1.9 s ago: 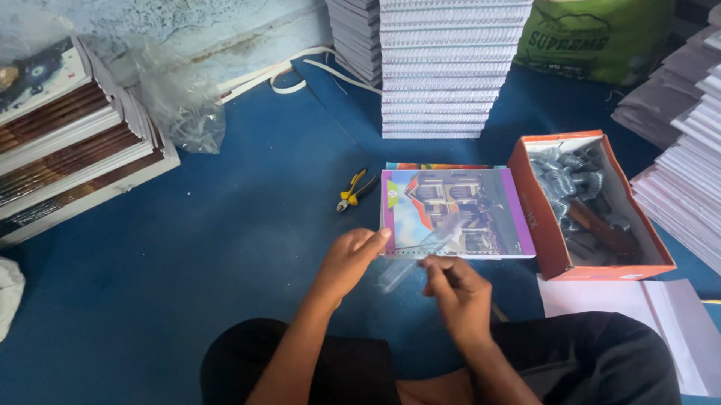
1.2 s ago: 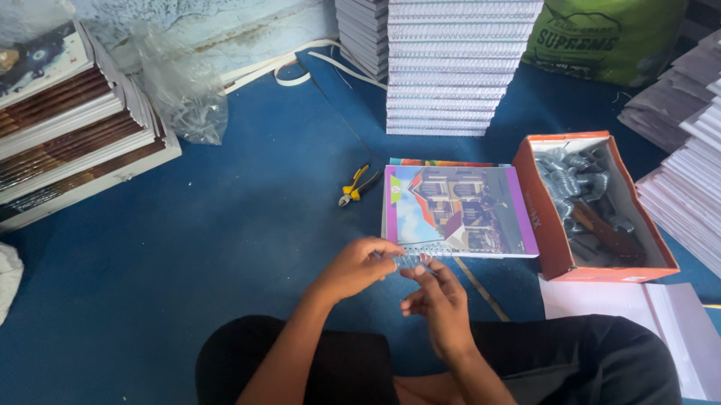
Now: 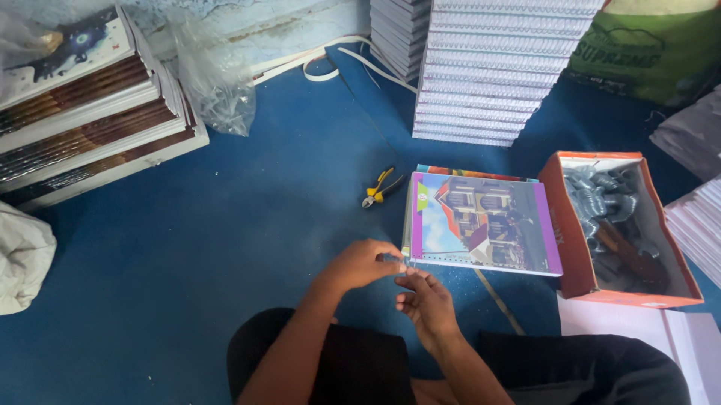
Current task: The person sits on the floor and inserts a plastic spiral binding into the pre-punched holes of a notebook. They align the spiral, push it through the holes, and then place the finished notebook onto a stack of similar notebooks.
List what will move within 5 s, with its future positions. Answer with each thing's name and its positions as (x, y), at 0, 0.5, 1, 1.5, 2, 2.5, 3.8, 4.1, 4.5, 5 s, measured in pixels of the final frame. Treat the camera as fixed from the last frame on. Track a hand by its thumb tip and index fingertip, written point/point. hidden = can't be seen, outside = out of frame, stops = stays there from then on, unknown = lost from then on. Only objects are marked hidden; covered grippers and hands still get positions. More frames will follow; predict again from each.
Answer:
clear plastic spiral coil: (397, 268) (394, 263) (392, 261) (391, 269) (389, 271) (392, 268) (372, 277) (377, 272) stops
left hand: (401, 268)/(399, 257) (397, 265)/(394, 258) (400, 264)/(397, 255) (409, 248)/(407, 257) (408, 245)/(410, 261) (408, 248)/(410, 260) (397, 262)/(395, 267) (403, 262)/(399, 258) (406, 258)/(402, 258) (403, 265)/(399, 250)
right hand: (411, 270)/(406, 274) (406, 268)/(400, 274) (412, 265)/(401, 269) (415, 263)/(403, 269) (412, 260)/(397, 274) (414, 259)/(397, 273) stops

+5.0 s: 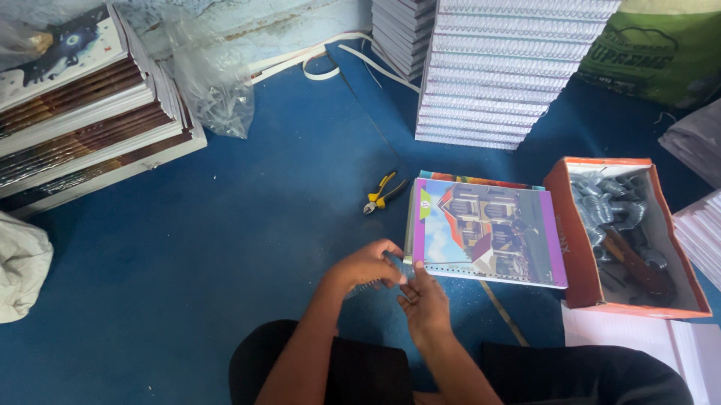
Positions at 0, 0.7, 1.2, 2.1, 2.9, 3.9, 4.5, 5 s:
clear plastic spiral coil: (382, 281) (384, 280) (381, 281) (384, 280) (383, 281) (387, 279) (399, 273) (403, 273)
left hand: (406, 277)/(402, 258) (409, 264)/(398, 263) (406, 275)/(401, 255) (407, 282)/(402, 256) (410, 259)/(401, 277) (405, 256)/(393, 268) (409, 280)/(403, 269) (414, 279)/(404, 267)
right hand: (421, 266)/(413, 272) (428, 267)/(410, 272) (429, 267)/(413, 279) (418, 264)/(412, 273) (433, 267)/(413, 264) (418, 266)/(412, 268) (439, 266)/(417, 272) (438, 265)/(416, 276)

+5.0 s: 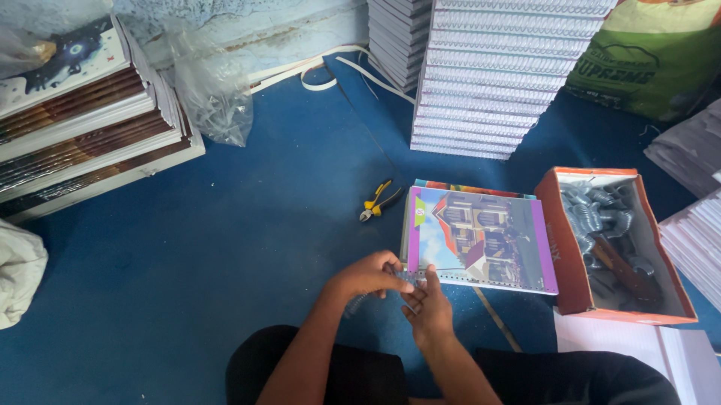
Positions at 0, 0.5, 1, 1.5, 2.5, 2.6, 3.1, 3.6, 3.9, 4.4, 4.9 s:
left hand: (409, 284)/(399, 272) (410, 284)/(405, 273) (411, 272)/(399, 279) (411, 266)/(399, 280) (411, 278)/(402, 279) (408, 267)/(397, 282) (411, 275)/(398, 283) (410, 283)/(404, 274) (411, 263)/(399, 284) (407, 265)/(400, 266) (411, 276)/(397, 263)
right hand: (433, 271)/(412, 282) (426, 269)/(416, 276) (436, 268)/(417, 276) (438, 271)/(418, 266) (436, 272)/(424, 273) (429, 276)/(423, 270) (444, 275)/(425, 273) (444, 269)/(427, 268) (435, 274)/(427, 267) (427, 270)/(426, 267) (429, 275)/(424, 274)

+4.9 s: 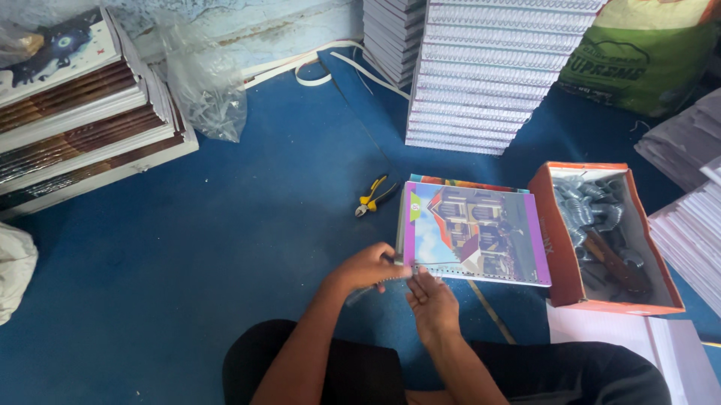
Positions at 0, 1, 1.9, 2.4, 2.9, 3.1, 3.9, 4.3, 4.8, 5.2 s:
clear plastic spiral coil: (394, 275) (401, 274) (403, 273) (405, 273) (404, 273) (401, 274) (403, 276) (403, 276) (412, 277) (413, 276)
left hand: (407, 272)/(393, 259) (408, 280)/(400, 249) (407, 271)/(397, 259) (405, 281)/(396, 245) (409, 279)/(402, 246) (406, 260)/(399, 260) (407, 263)/(396, 265) (409, 270)/(397, 265) (409, 278)/(395, 257) (413, 283)/(393, 256)
right hand: (425, 271)/(419, 270) (432, 267)/(422, 273) (451, 268)/(428, 268) (448, 265)/(429, 277) (452, 273)/(431, 281) (436, 269)/(429, 261) (437, 268)/(424, 266) (453, 270)/(432, 270) (452, 271)/(434, 283) (440, 275)/(432, 276)

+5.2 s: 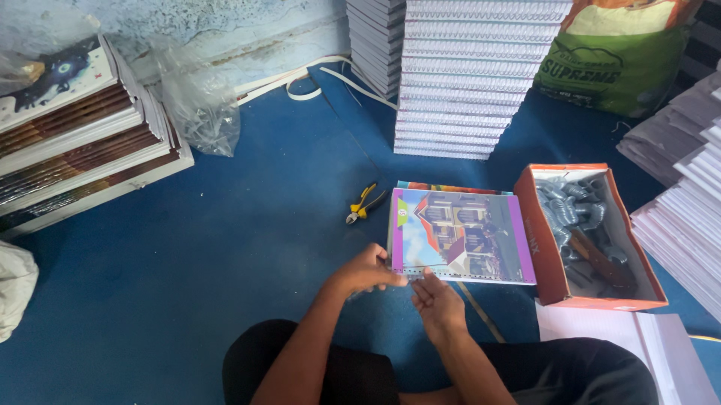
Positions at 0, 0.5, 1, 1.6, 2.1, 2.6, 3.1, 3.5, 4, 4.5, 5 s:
left hand: (402, 281)/(383, 257) (404, 263)/(394, 270) (398, 278)/(386, 259) (396, 266)/(380, 260) (393, 280)/(377, 250) (396, 261)/(382, 264) (399, 279)/(385, 257) (398, 280)/(382, 254) (396, 279)/(384, 253) (395, 284)/(383, 250) (397, 273)/(380, 253)
right hand: (429, 273)/(422, 276) (423, 268)/(415, 274) (418, 272)/(417, 273) (434, 264)/(418, 270) (444, 270)/(426, 270) (421, 269)/(417, 267) (420, 267)/(413, 276) (416, 268)/(411, 271) (418, 262)/(413, 273) (448, 266)/(429, 272) (449, 267)/(428, 268)

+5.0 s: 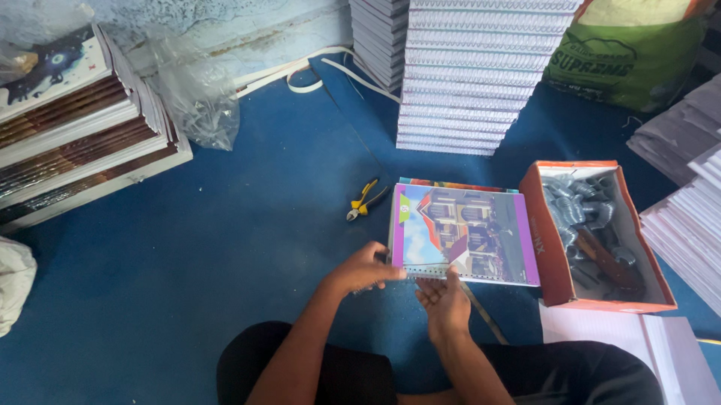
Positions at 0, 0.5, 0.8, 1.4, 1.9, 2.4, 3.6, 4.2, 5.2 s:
left hand: (402, 275)/(385, 253) (401, 273)/(383, 255) (399, 260)/(393, 255) (406, 268)/(393, 262) (404, 268)/(392, 262) (398, 269)/(379, 259) (395, 268)/(375, 256) (368, 230)/(362, 238) (401, 263)/(404, 263)
right hand: (455, 269)/(433, 269) (428, 271)/(423, 272) (418, 270)/(416, 264) (420, 264)/(414, 270) (418, 270)/(417, 262) (422, 269)/(416, 269) (424, 268)/(419, 272) (422, 264)/(417, 275) (442, 270)/(435, 275)

